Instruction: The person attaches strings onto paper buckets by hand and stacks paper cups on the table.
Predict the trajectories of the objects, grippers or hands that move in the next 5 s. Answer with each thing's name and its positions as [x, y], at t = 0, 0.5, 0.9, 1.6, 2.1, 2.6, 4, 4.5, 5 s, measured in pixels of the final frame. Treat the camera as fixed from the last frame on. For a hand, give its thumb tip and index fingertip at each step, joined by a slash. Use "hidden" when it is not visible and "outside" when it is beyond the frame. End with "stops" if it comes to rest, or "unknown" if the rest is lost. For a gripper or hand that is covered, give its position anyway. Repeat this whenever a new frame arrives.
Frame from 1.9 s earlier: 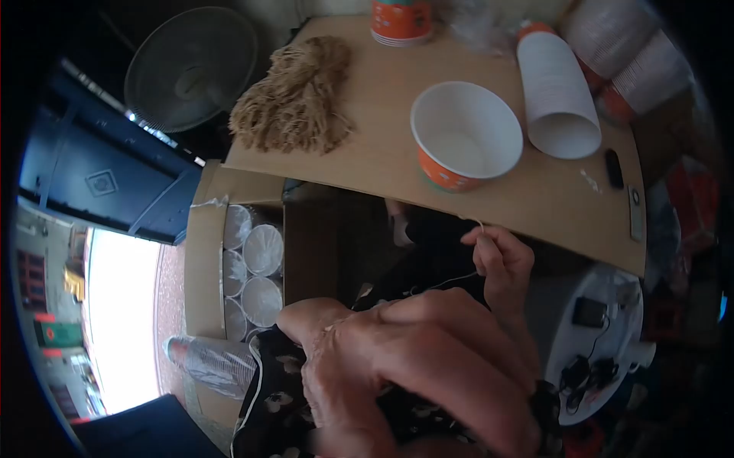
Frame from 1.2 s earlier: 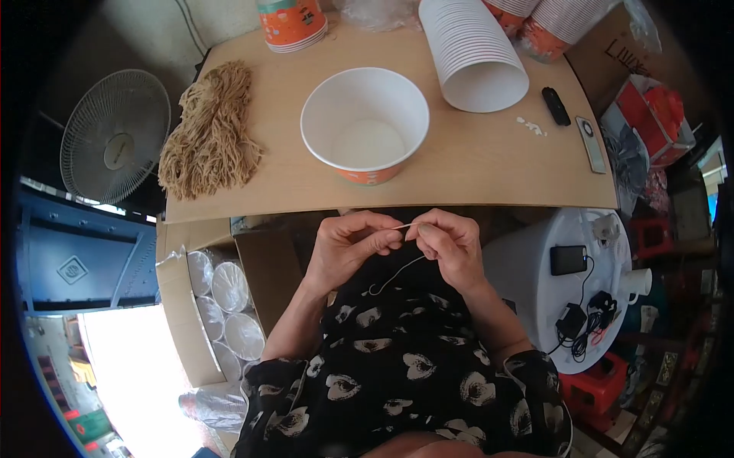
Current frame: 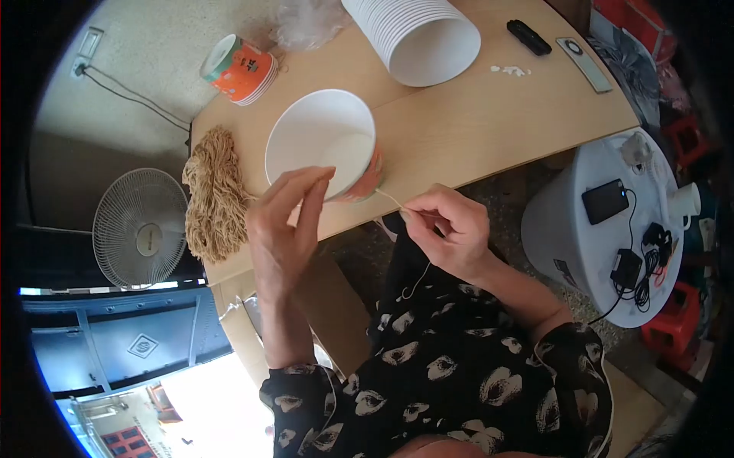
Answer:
orange and white paper bucket: [325, 145] [326, 144] [325, 143] [325, 142] [325, 143] [321, 144] [283, 162] stops
piece of tan string: [420, 229] [418, 221] [415, 220] [407, 220] [411, 216] [401, 199] [351, 100] [394, 125] [395, 124]
left hand: [322, 185]/[325, 171] [343, 172]/[350, 164] [342, 174]/[352, 164] [345, 178]/[356, 167] [349, 179]/[357, 170] [339, 169]/[342, 170] [356, 115]/[368, 114] [380, 132]/[396, 127] [373, 139]/[397, 132]
right hand: [410, 213]/[410, 211] [390, 199]/[390, 197] [388, 202]/[394, 199] [376, 202]/[378, 199] [379, 198]/[385, 196] [376, 188]/[378, 184] [380, 107]/[368, 92] [408, 115]/[391, 101] [412, 113]/[399, 101]

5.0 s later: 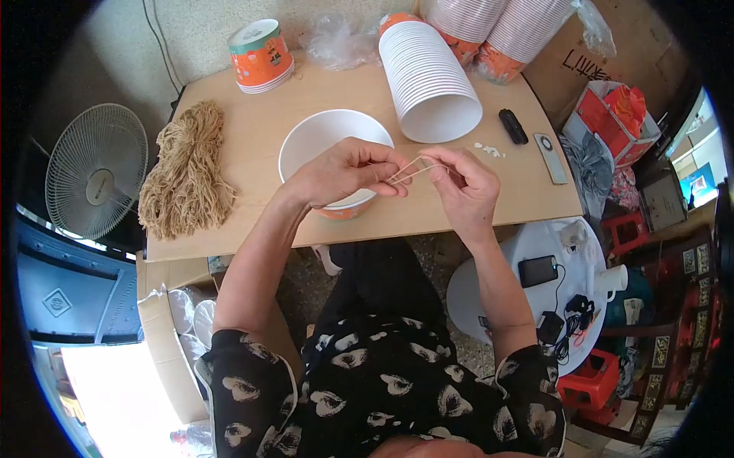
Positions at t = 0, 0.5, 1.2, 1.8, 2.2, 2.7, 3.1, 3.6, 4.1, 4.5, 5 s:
piece of tan string: [416, 167] [408, 166] [415, 170] [407, 171] [406, 168] [401, 166] [398, 169] [406, 171] [404, 174] stops
left hand: [395, 173]/[413, 174] [397, 176]/[410, 182] [404, 173]/[410, 162] [399, 166]/[392, 162] [397, 168]/[391, 154] [393, 169]/[387, 150] [395, 175]/[389, 150] [396, 176]/[392, 153] [396, 172]/[402, 168] [394, 172]/[397, 166] [390, 172]/[394, 169]
right hand: [432, 164]/[427, 151] [418, 162]/[416, 149] [414, 174]/[414, 168] [405, 176]/[404, 175] [409, 170]/[406, 175] [408, 170]/[404, 177] [407, 170]/[403, 176] [414, 174]/[404, 179] [411, 168]/[404, 165] [406, 174]/[402, 167] [408, 180]/[402, 172]

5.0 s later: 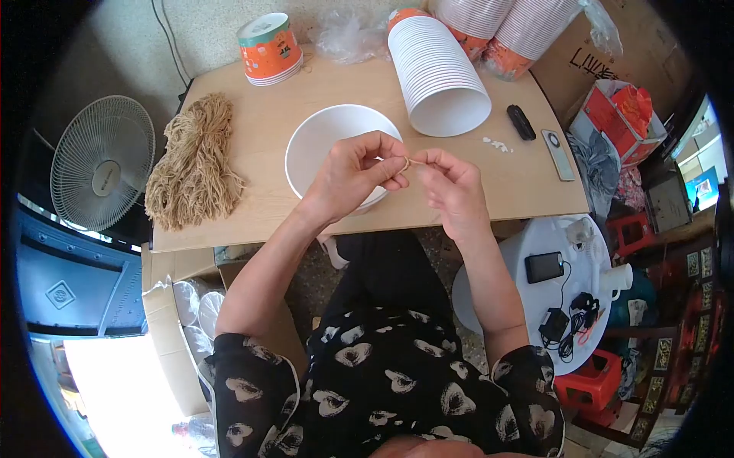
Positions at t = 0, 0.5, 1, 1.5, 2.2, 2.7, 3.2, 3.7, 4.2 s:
orange and white paper bucket: [343, 157] [343, 157] [343, 157] [343, 157] [343, 157] [343, 157] [356, 149] [333, 133] [306, 139]
piece of tan string: [411, 161] [410, 163] [408, 161] [407, 165] [413, 156] [433, 173] [433, 183] [376, 224] [339, 229]
left hand: [401, 161]/[404, 158] [402, 166]/[404, 163] [401, 163]/[401, 159] [400, 165]/[402, 163] [402, 164]/[406, 160] [400, 183]/[400, 175] [381, 195]/[383, 184] [280, 123]/[288, 101] [344, 92]/[360, 80]
right hand: [419, 169]/[412, 162] [415, 169]/[415, 167] [420, 165]/[415, 160] [416, 166]/[413, 167] [423, 155]/[422, 155] [462, 171]/[457, 170] [491, 181]/[484, 183] [441, 285]/[438, 285] [392, 293]/[389, 292]

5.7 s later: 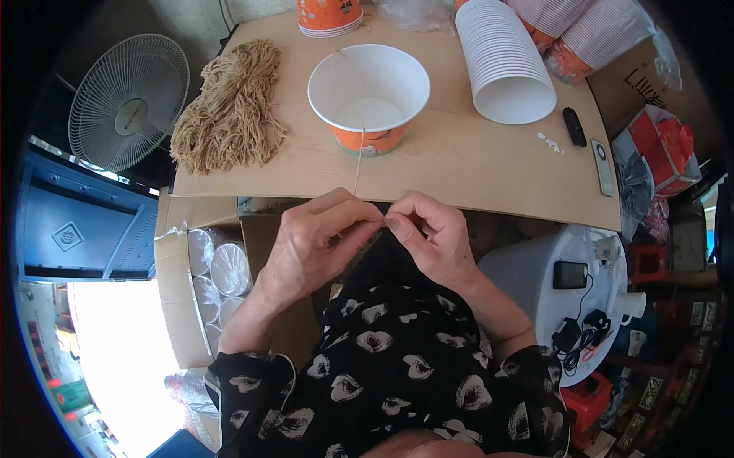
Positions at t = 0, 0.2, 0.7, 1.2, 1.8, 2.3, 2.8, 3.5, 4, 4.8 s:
orange and white paper bucket: [368, 100] [368, 100] [384, 110] [383, 109] [394, 104] [395, 101] [407, 94] [405, 108] stops
piece of tan string: [358, 172] [355, 129] [369, 109] [369, 104] [381, 80] [381, 88] [360, 109] [412, 88] [408, 95] [406, 97]
left hand: [374, 229]/[378, 219] [291, 183]/[293, 174] [358, 172]/[354, 168] [374, 160]/[366, 162] [379, 149]/[374, 150] [381, 150]/[374, 147] [328, 86]/[326, 78] [396, 92]/[403, 96] [394, 101]/[405, 104] [392, 113]/[399, 96]
right hand: [389, 223]/[392, 225] [414, 147]/[416, 118] [400, 146]/[404, 138] [399, 144]/[402, 136] [403, 118]/[394, 117] [389, 128]/[391, 130] [390, 120]/[393, 119] [420, 81]/[419, 88] [421, 89]/[415, 98] [416, 86]/[413, 89]

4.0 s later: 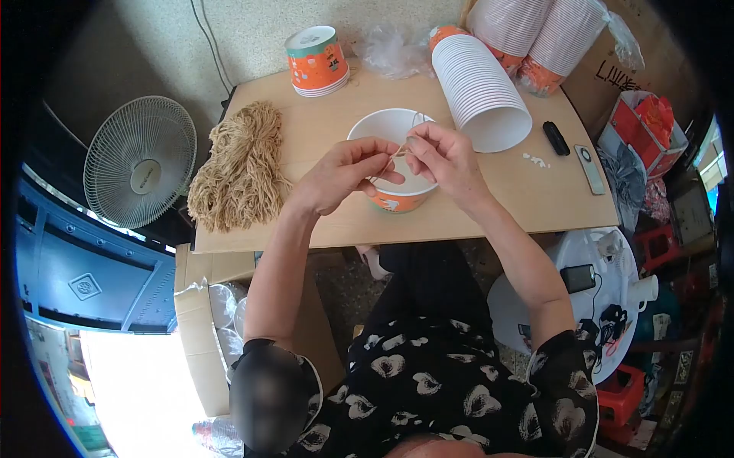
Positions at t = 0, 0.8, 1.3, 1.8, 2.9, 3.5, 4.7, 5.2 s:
left hand: [389, 156]/[399, 156] [390, 167]/[393, 150] [389, 157]/[389, 147] [378, 153]/[383, 153] [379, 155]/[383, 153] [382, 157]/[384, 160] [391, 171]/[391, 165] [392, 170]/[392, 165]
right hand: [410, 142]/[407, 150] [405, 141]/[404, 143] [398, 151]/[398, 154] [407, 141]/[406, 135] [400, 165]/[400, 156] [396, 167]/[398, 160] [400, 161]/[397, 158] [403, 161]/[399, 158]

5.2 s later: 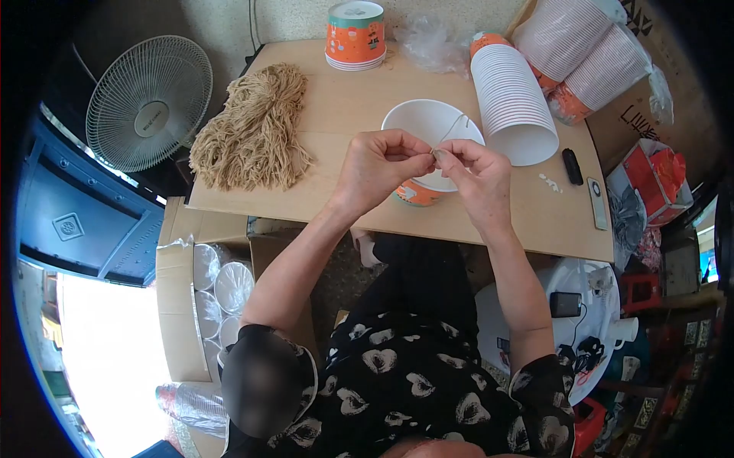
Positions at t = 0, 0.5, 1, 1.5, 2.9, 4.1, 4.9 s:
orange and white paper bucket: [430, 152] [430, 152] [430, 152] [430, 152] [430, 152] [428, 157] [426, 219]
piece of tan string: [436, 152] [435, 155] [430, 157] [428, 159] [438, 156] [446, 151] [431, 185]
left hand: [429, 161]/[429, 156] [425, 157]/[427, 157] [421, 160]/[424, 156] [420, 168]/[421, 161] [425, 166]/[430, 152] [391, 164]/[393, 154] [419, 164]/[422, 160]
right hand: [441, 154]/[436, 150] [448, 149]/[442, 142] [434, 163]/[434, 161] [435, 165]/[432, 160] [442, 154]/[437, 153] [488, 152]/[483, 154] [473, 199]/[476, 169]

